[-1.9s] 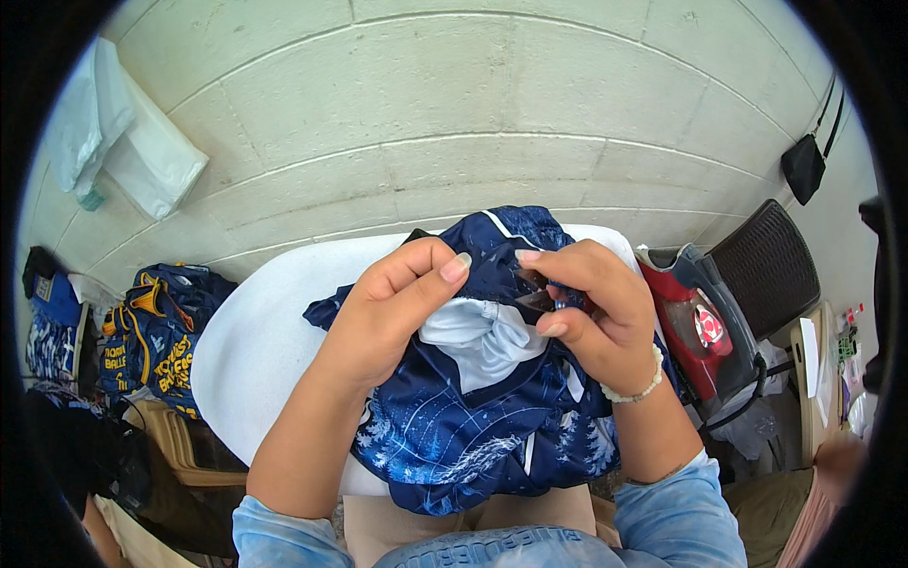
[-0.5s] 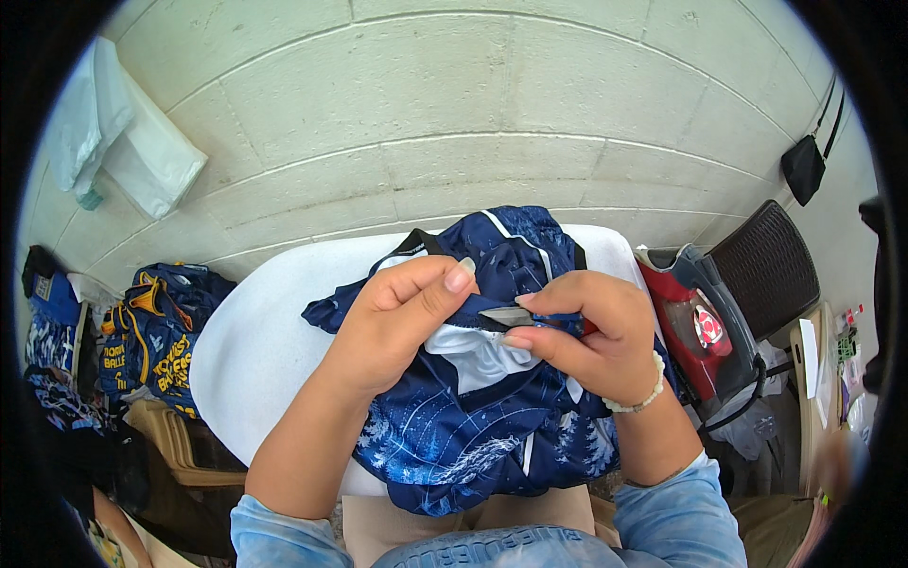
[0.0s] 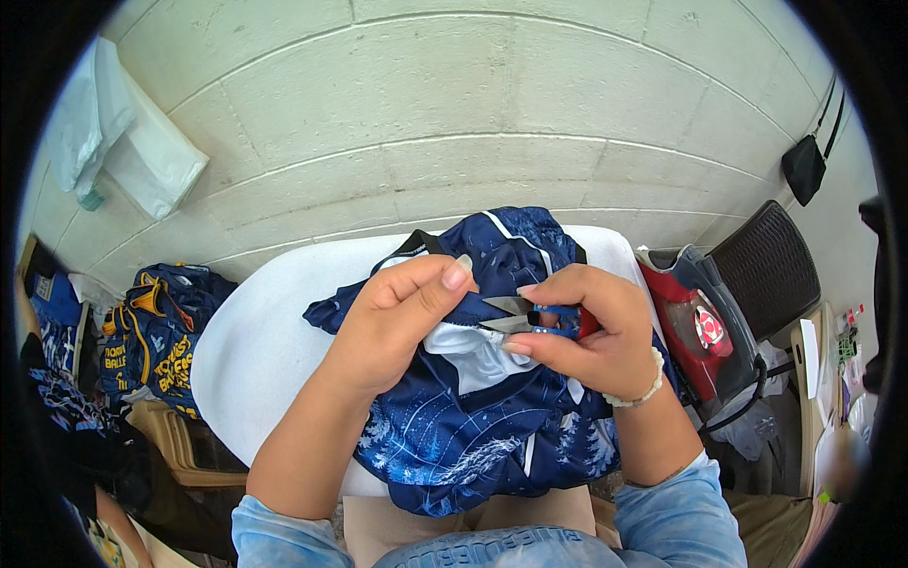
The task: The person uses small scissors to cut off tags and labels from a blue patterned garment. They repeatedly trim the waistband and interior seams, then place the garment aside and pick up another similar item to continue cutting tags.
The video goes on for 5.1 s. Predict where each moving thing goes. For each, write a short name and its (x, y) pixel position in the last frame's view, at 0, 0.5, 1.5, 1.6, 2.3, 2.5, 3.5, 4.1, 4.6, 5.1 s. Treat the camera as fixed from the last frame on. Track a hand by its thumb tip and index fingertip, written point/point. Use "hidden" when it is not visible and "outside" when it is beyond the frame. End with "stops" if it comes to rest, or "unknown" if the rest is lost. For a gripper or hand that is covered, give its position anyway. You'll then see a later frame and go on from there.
blue-handled thread snips: (539, 318) (537, 322) (533, 332) (532, 334) (540, 327) (550, 279) (580, 305) (598, 250) (566, 271) (566, 246)
blue patterned jersey with white lining: (468, 381) (469, 381) (468, 382) (468, 381) (469, 381) (470, 380) (468, 381) (454, 367) (430, 347) (432, 341)
left hand: (459, 265)/(482, 302) (466, 271)/(477, 316) (471, 274)/(493, 308) (472, 272)/(490, 307) (472, 274)/(492, 302) (471, 273)/(490, 299) (448, 328)/(455, 328) (399, 262)/(363, 241) (214, 211)/(240, 211) (256, 195)/(228, 179)
right hand: (506, 352)/(528, 302) (506, 356)/(525, 303) (507, 368)/(523, 314) (505, 371)/(521, 316) (514, 357)/(533, 315) (536, 308)/(533, 270) (527, 335)/(533, 301) (564, 238)/(541, 238) (530, 283)/(523, 272) (538, 254)/(538, 239)

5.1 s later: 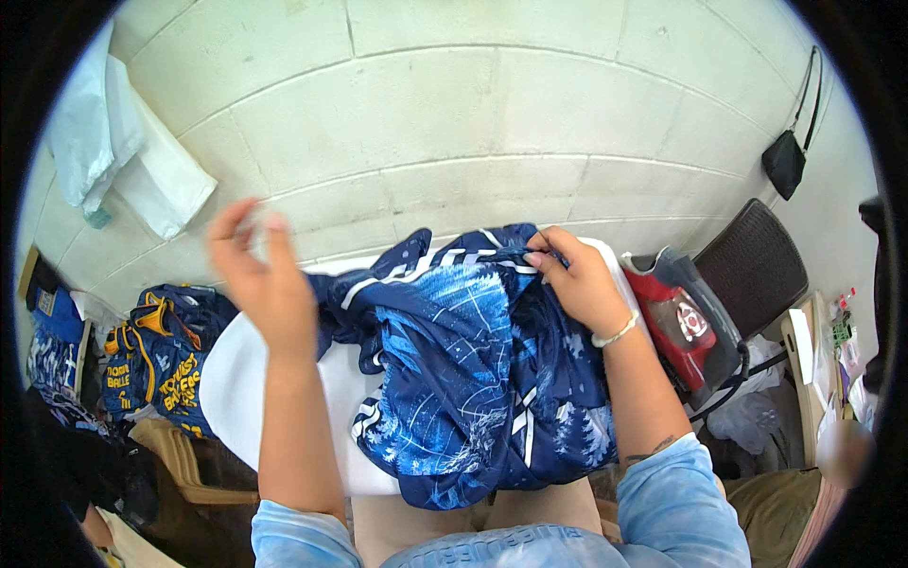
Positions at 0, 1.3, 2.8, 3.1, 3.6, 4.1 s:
blue-handled thread snips: (550, 256) (519, 192) (503, 201) (503, 202) (449, 249) (443, 261)
blue patterned jersey with white lining: (433, 348) (410, 325) (400, 341) (400, 341) (383, 346) (382, 349)
left hand: (274, 216)/(248, 202) (421, 261)/(398, 221) (417, 253)/(440, 227) (417, 253)/(440, 229) (375, 234)/(401, 259) (383, 250)/(419, 264)
right hand: (526, 264)/(525, 251) (473, 209)/(482, 203) (460, 222)/(473, 219) (462, 221)/(474, 218) (429, 278)/(440, 238) (425, 294)/(437, 255)

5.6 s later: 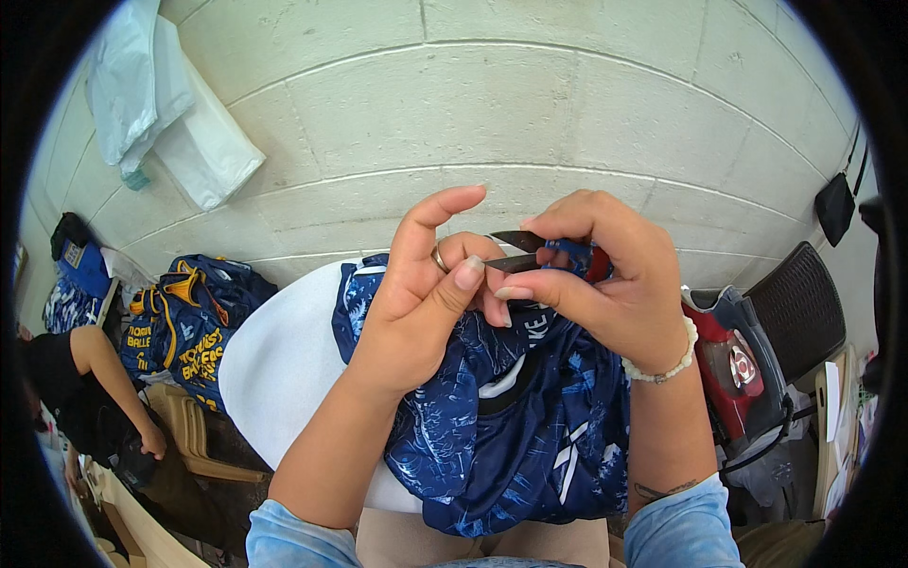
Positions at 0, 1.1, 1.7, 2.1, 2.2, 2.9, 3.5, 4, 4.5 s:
blue-handled thread snips: hidden (590, 241) (596, 233) (583, 283) (580, 289) (569, 217) (569, 259) (626, 202) (601, 238)
blue patterned jersey with white lining: (443, 369) (464, 358) (461, 348) (452, 343) (450, 342) (461, 347) (457, 336) (465, 329) (466, 336)
left hand: (477, 253)/(466, 193) (496, 269)/(499, 234) (512, 350)/(508, 323) (446, 241)/(432, 210) (446, 244)/(432, 207) (491, 264)/(480, 189) (366, 201)/(412, 181) (376, 205)/(425, 199) (452, 227)/(441, 197)

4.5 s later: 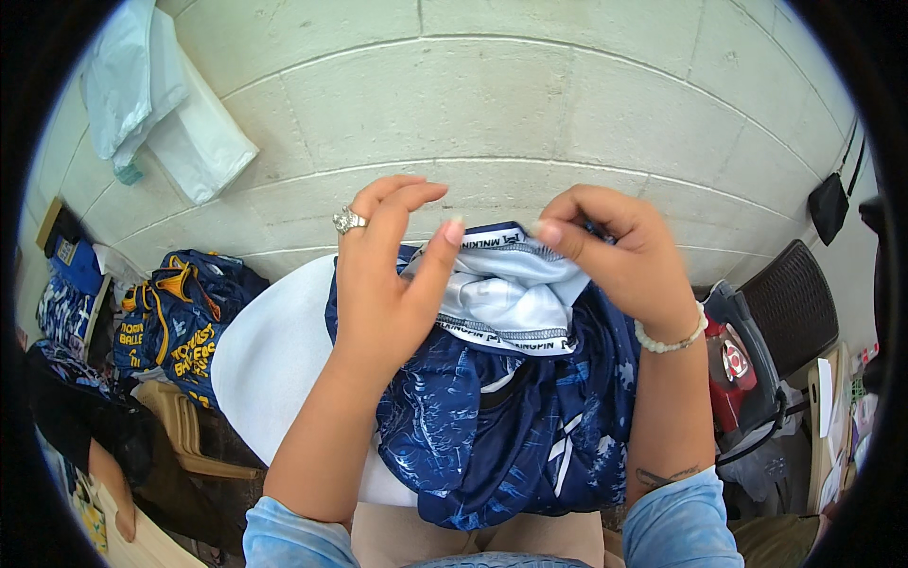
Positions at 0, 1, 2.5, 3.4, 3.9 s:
blue-handled thread snips: (596, 230) (593, 223) (521, 245) stops
left hand: (448, 218)/(437, 188) (360, 204)/(390, 187) (451, 232)/(442, 188) (420, 219)/(455, 210) (443, 229)/(452, 192)
right hand: (535, 234)/(544, 234) (589, 237)/(589, 218) (493, 271)/(513, 230) (510, 227)/(521, 205) (501, 282)/(515, 226)

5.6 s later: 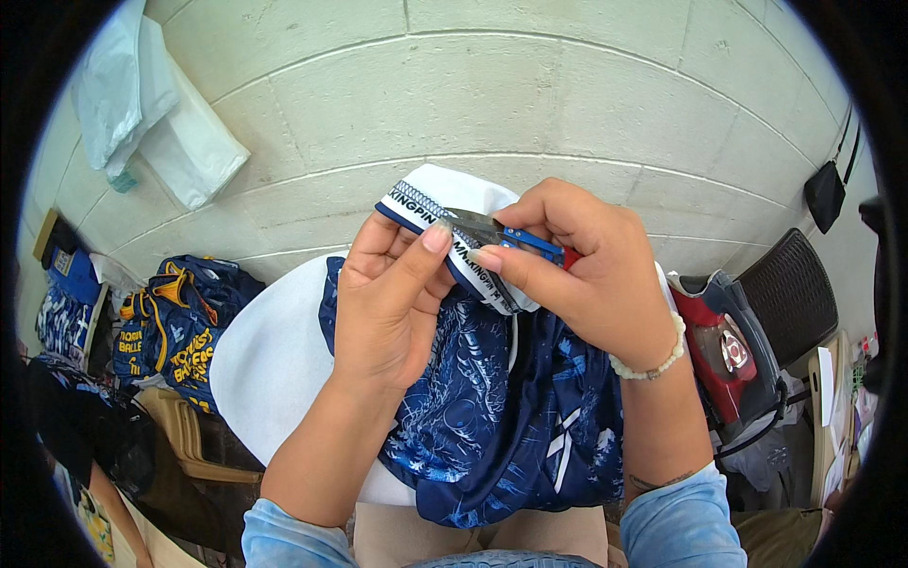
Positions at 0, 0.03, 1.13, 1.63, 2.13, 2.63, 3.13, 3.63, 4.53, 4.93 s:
blue-handled thread snips: (508, 237) (508, 237) (535, 217) (779, 226) (591, 208) (504, 217) (675, 153) (652, 153) (622, 215) (656, 211)
blue patterned jersey with white lining: (460, 338) (460, 338) (457, 328) (505, 245) (499, 288) (496, 300) (528, 291) (517, 291) (478, 298) (478, 304)
left hand: (435, 227)/(435, 192) (435, 227)/(435, 191) (429, 210)/(436, 187) (297, 181)/(285, 165) (395, 226)/(400, 168) (413, 220)/(418, 163) (451, 241)/(454, 239) (425, 219)/(451, 232) (274, 185)/(295, 213) (254, 193)/(277, 223)
right hand: (493, 262)/(511, 237) (491, 261)/(510, 236) (488, 241)/(511, 240) (761, 259)/(744, 251) (558, 215)/(549, 187) (492, 230)/(487, 193) (642, 144)/(643, 142) (612, 142)/(619, 143) (587, 257)/(578, 220) (626, 237)/(626, 225)

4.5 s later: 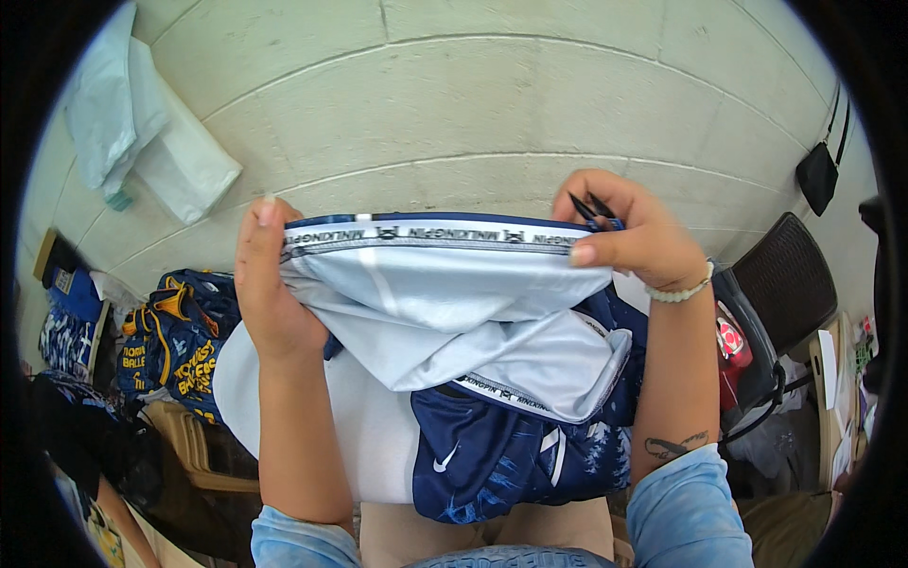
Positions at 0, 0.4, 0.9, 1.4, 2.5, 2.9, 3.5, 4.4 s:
blue-handled thread snips: (600, 216) (635, 209) (561, 224) (570, 263) (525, 338) (494, 406) (660, 156) (547, 236)
blue patterned jersey with white lining: (461, 305) (461, 311) (474, 326) (456, 322) (404, 338) (399, 335) (454, 292) (488, 331)
left hand: (263, 206)/(285, 232) (246, 215)/(269, 242) (398, 236)/(359, 185) (239, 215)/(287, 216) (274, 196)/(313, 204) (268, 202)/(303, 205) (242, 212)/(275, 209) (482, 306)/(480, 258)
right hand: (567, 259)/(557, 223) (606, 237)/(606, 224) (528, 265)/(534, 249) (540, 308)/(536, 286) (498, 387)/(517, 351) (490, 433)/(489, 415) (627, 164)/(619, 144) (502, 275)/(495, 225)

